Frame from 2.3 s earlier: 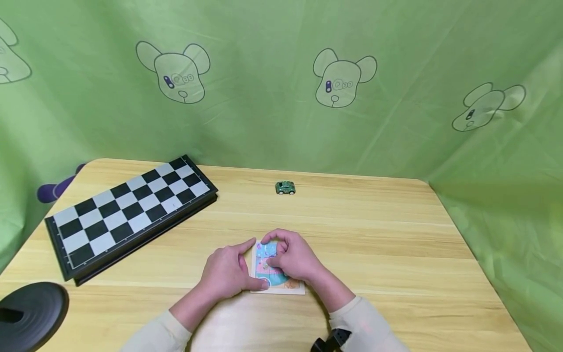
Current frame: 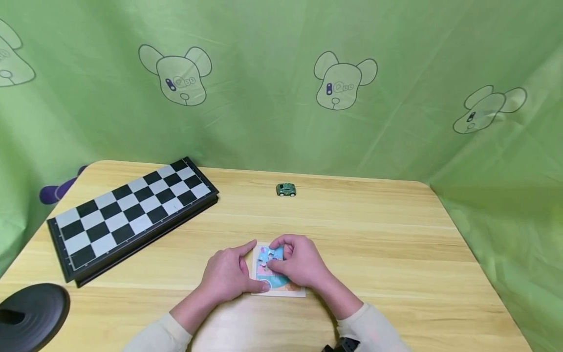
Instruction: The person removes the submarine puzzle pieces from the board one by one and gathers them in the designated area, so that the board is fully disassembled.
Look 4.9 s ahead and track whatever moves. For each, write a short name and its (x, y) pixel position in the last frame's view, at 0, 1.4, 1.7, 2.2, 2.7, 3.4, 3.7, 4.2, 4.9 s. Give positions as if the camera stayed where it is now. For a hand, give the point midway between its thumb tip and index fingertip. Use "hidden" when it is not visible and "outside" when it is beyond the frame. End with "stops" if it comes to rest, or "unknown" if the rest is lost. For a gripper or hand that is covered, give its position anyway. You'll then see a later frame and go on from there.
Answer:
blue corner puzzle piece with pink spot: (265, 255) (315, 247) stops
right hand: (283, 255) (331, 247) (332, 247) (329, 246) (302, 252) (281, 258) stops

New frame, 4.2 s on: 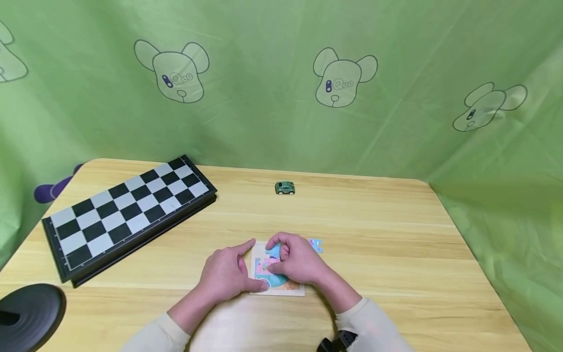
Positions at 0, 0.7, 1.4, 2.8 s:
blue edge puzzle piece: (274, 250) (275, 251) (273, 253) (291, 250)
right hand: (281, 257) (282, 256) (291, 254) (311, 252)

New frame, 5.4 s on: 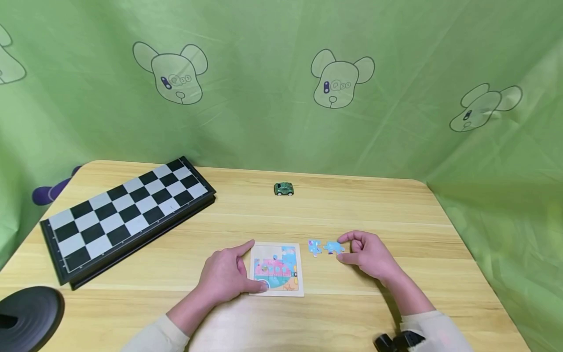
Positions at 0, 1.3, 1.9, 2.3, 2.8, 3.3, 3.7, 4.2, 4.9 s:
blue corner puzzle piece with white spot: (289, 253) (289, 253) (289, 256) (288, 255) (284, 255) (284, 255) (290, 253) (312, 248) (341, 247)
right hand: (351, 249) (300, 261) (296, 261) (296, 261) (300, 257) (300, 257) (306, 254) (326, 253) (355, 250)

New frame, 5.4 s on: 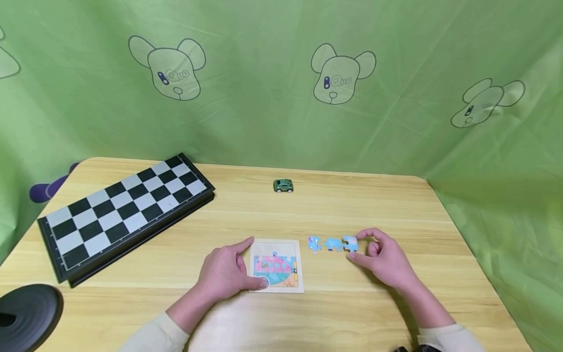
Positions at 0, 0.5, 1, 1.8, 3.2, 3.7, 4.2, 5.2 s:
right hand: (364, 246) (367, 247) (366, 246) (328, 244) (279, 262) (279, 263) (279, 263) (283, 259)

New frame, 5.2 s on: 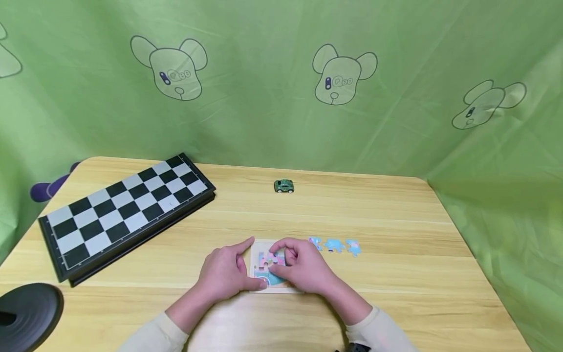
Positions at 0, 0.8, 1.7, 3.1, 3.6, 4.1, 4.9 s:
pink and blue edge puzzle piece: (267, 259) (306, 260) (316, 264) hidden hidden hidden hidden
right hand: (283, 260) (321, 261) (332, 264) (293, 264) (288, 266) stops

